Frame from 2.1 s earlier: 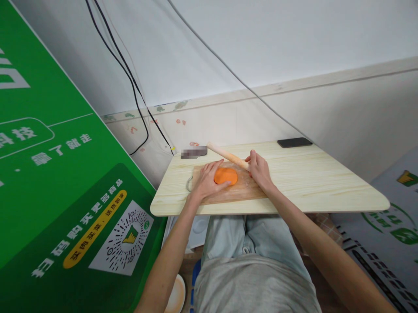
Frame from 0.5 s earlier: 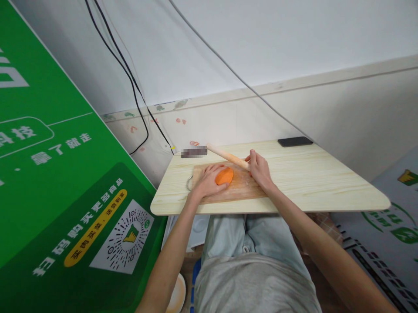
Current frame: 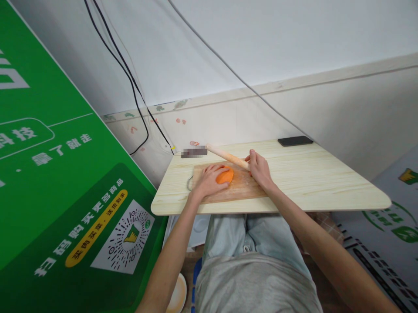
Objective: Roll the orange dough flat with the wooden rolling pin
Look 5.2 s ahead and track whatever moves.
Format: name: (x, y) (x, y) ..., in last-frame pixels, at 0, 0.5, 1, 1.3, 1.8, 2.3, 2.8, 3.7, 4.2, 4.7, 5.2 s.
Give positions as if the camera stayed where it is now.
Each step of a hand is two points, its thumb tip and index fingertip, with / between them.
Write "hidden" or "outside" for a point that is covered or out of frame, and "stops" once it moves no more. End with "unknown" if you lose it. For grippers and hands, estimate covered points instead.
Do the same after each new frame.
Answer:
left hand: (227, 183)/(229, 170) (225, 184)/(231, 170) (227, 184)/(229, 167) (227, 185)/(231, 168) (229, 185)/(232, 172) (233, 186)/(230, 169) (231, 190)/(232, 170) (233, 190)/(233, 171) (239, 188)/(234, 170) (239, 188)/(238, 174) (239, 188)/(238, 174)

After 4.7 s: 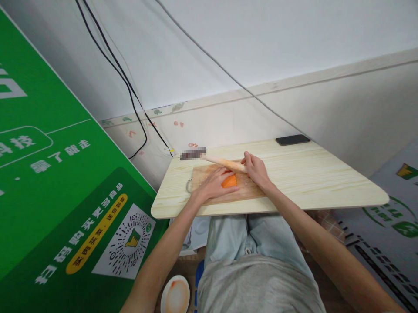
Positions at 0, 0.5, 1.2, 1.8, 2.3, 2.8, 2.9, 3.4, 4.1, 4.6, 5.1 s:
left hand: (238, 188)/(236, 174) (238, 188)/(236, 175) (231, 188)/(231, 169) (232, 187)/(225, 168) stops

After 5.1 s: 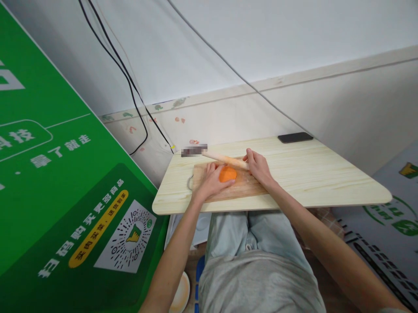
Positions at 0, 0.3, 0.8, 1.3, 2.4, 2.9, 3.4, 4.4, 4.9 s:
left hand: (233, 180)/(227, 166) (233, 180)/(226, 166) (232, 180)/(227, 165) (231, 179)/(225, 165) (231, 180)/(228, 164) (230, 181)/(227, 164) (230, 181)/(226, 165) (226, 173)/(225, 167) (223, 178)/(224, 166)

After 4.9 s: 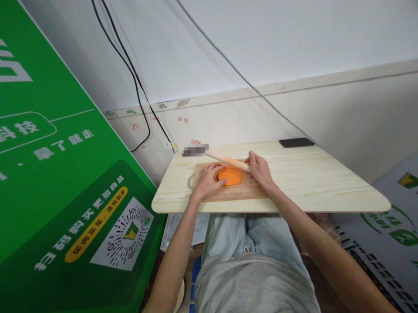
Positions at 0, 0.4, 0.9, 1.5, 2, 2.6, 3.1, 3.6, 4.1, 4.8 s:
left hand: (223, 180)/(225, 168) (225, 183)/(232, 179) (226, 183)/(231, 180) (228, 184)/(231, 180) (230, 183)/(230, 180) (230, 181)/(233, 173) (233, 180)/(233, 172) (232, 179)/(234, 173) (236, 180)/(235, 173) (239, 181)/(229, 169)

